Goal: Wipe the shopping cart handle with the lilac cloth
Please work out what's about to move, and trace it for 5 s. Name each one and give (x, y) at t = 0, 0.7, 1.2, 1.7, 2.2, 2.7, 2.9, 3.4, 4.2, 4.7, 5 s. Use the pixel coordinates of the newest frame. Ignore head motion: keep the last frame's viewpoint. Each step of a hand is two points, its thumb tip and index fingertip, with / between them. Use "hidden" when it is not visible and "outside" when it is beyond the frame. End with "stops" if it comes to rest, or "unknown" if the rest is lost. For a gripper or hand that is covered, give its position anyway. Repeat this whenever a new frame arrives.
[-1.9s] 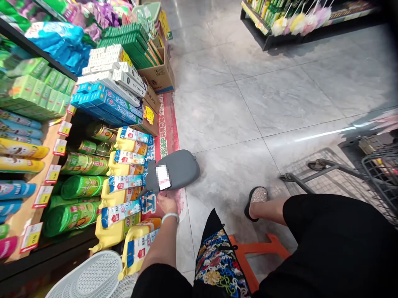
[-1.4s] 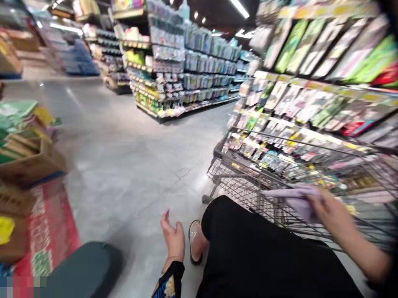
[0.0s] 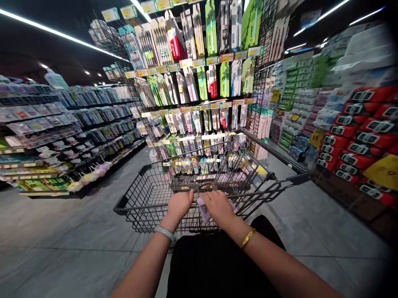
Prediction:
black wire shopping cart: (199, 190) (197, 189) (198, 187) (200, 188) (201, 189) (202, 188) (201, 189) (198, 191) (196, 191) (193, 193) (191, 192)
lilac cloth: (204, 210) (228, 210) (232, 212) (225, 209) (215, 200) (211, 205) (212, 206) (210, 209) (225, 206) (212, 205) (207, 207)
left hand: (192, 190)/(187, 202) (211, 190)/(202, 203) (207, 191)/(200, 202) (205, 193)/(199, 203) (205, 193)/(200, 203) (203, 194)/(199, 204) (203, 194)/(199, 203) (203, 194)/(198, 204) (203, 195)/(198, 205) (200, 196)/(194, 206) (196, 197)/(191, 207)
right hand: (206, 201)/(201, 195) (232, 196)/(223, 190) (237, 197)/(229, 190) (231, 191)/(225, 186) (219, 201)/(213, 190) (205, 213)/(206, 196) (215, 211)/(211, 200) (218, 207)/(210, 198) (225, 211)/(222, 196) (215, 205)/(210, 201) (209, 205)/(205, 202)

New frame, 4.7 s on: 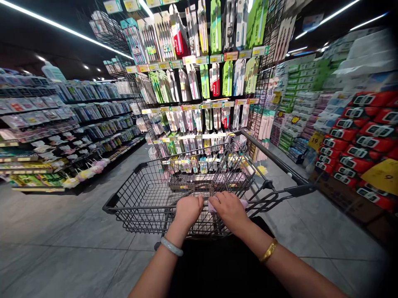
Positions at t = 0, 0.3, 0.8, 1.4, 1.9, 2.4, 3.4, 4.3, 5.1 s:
black wire shopping cart: (193, 192) (191, 191) (184, 190) (175, 191) stops
lilac cloth: (213, 205) (208, 207) (196, 206) (196, 203) (195, 203) (193, 201) (204, 204) (220, 200) (230, 195)
left hand: (201, 195)/(195, 205) (197, 197)/(192, 207) (185, 195)/(180, 206) (187, 195)/(185, 204) (186, 195)/(183, 203) (184, 194)/(183, 202) (196, 198)/(196, 203) (212, 197)/(213, 197) (210, 197)/(209, 199)
right hand: (216, 205)/(212, 200) (211, 205)/(207, 202) (198, 204)/(195, 200) (198, 205)/(196, 199) (199, 203)/(196, 199) (196, 203)/(192, 197) (201, 222)/(197, 220) (218, 213)/(212, 211) (225, 205)/(218, 201)

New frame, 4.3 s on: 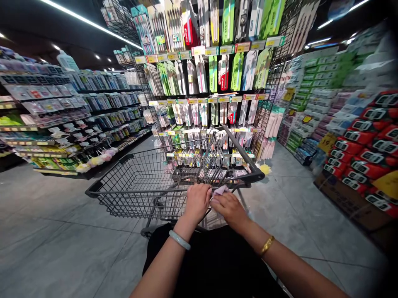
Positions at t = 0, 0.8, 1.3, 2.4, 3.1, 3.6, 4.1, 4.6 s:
black wire shopping cart: (177, 180) (176, 178) (176, 177) (178, 173) (171, 172) (160, 175) (155, 175) (150, 180)
lilac cloth: (219, 192) (229, 188) (227, 198) (242, 184) (236, 188) (218, 202) (202, 152) (191, 201)
left hand: (212, 189)/(213, 189) (210, 188)/(208, 191) (221, 188)/(220, 190) (218, 190)/(215, 192) (207, 193)/(205, 197) (183, 202)/(181, 189) (193, 208)/(188, 211) (181, 201)/(182, 211)
right hand: (216, 204)/(211, 202) (223, 197)/(217, 193) (230, 194)/(222, 189) (253, 169)/(246, 160) (230, 179)/(228, 170) (207, 184)/(198, 180) (208, 141)/(198, 128) (185, 206)/(186, 204)

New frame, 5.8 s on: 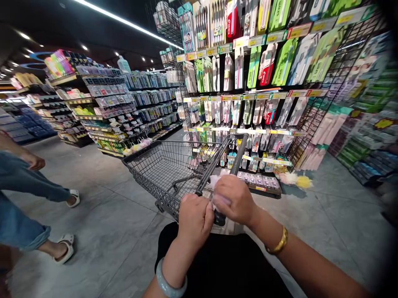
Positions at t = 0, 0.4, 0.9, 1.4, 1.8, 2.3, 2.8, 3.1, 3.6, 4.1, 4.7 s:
black wire shopping cart: (183, 175) (183, 174) (186, 176) (185, 175) (185, 175) (183, 175) (185, 174) (188, 172) (187, 172) (185, 174) (192, 171)
lilac cloth: (218, 189) (226, 179) (227, 176) (220, 180) (223, 177) (223, 181) (227, 196) (232, 184) (234, 192) (248, 180) (272, 184)
left hand: (211, 204)/(209, 216) (217, 202)/(215, 214) (227, 206)/(218, 215) (217, 214)/(210, 220) (219, 212)/(213, 209) (223, 209)/(218, 208) (228, 225)/(223, 208) (227, 217)/(216, 216) (229, 209)/(223, 211) (240, 203)/(242, 198) (226, 196)/(218, 204)
right hand: (217, 195)/(217, 195) (226, 182)/(225, 184) (225, 174)/(225, 179) (218, 180)/(219, 183) (223, 176)/(221, 181) (223, 182)/(221, 185) (229, 199)/(226, 200) (234, 187)/(230, 190) (235, 196)/(232, 197) (236, 198)/(238, 197) (247, 196)/(252, 195)

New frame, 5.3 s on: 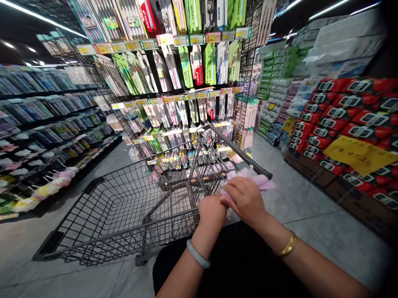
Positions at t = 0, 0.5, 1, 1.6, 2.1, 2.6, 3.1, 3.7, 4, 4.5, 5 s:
black wire shopping cart: (162, 199) (178, 198) (191, 195) (195, 194) (201, 186) (199, 188) (199, 188) (189, 194) (187, 196) (188, 195) (190, 194)
lilac cloth: (250, 180) (251, 177) (241, 179) (217, 194) (212, 198) (202, 205) (189, 214) (165, 230) (155, 233) (167, 250) (185, 234)
left hand: (224, 197)/(222, 203) (207, 201)/(202, 205) (222, 191)/(218, 192) (206, 197)/(199, 203) (204, 198)/(199, 203) (188, 205)/(184, 215) (172, 218)/(170, 224) (141, 236)/(143, 240) (131, 240)/(134, 246) (132, 241)/(135, 244) (172, 224)/(171, 218)
right hand: (223, 198)/(225, 189) (222, 188)/(225, 186) (226, 184)/(225, 178) (214, 196)/(215, 187) (211, 207)/(208, 192) (197, 217)/(192, 201) (181, 226)/(177, 210) (160, 240)/(153, 227) (146, 244)/(146, 231) (169, 249)/(171, 252) (181, 239)/(174, 232)

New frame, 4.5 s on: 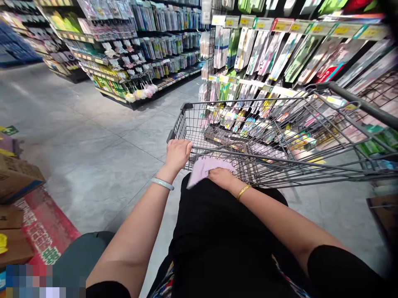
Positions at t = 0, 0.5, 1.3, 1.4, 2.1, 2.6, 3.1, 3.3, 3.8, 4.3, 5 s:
black wire shopping cart: (252, 141) (256, 140) (268, 139) (269, 138) (271, 143) (275, 143) (273, 141) (269, 143) (263, 139) (259, 137) (261, 136)
lilac cloth: (206, 169) (225, 169) (247, 169) (252, 164) (260, 169) (283, 169) (296, 170) (284, 169) (287, 174) (299, 174) (304, 176)
left hand: (192, 144)/(190, 148) (225, 153)/(224, 149) (250, 160)/(250, 151) (249, 158)/(248, 151) (254, 157)/(248, 153) (286, 162)/(280, 156) (277, 160)/(270, 155) (273, 158)/(265, 155) (291, 162)/(288, 156) (280, 159)/(272, 160) (300, 168)/(299, 164)
right hand: (208, 169)/(208, 173) (220, 170)/(217, 162) (252, 175)/(245, 166) (259, 172)/(252, 161) (273, 176)/(265, 166) (291, 176)/(286, 164) (301, 176)/(300, 163) (292, 179)/(287, 167) (293, 176)/(286, 166) (310, 177)/(302, 167) (313, 182)/(303, 173)

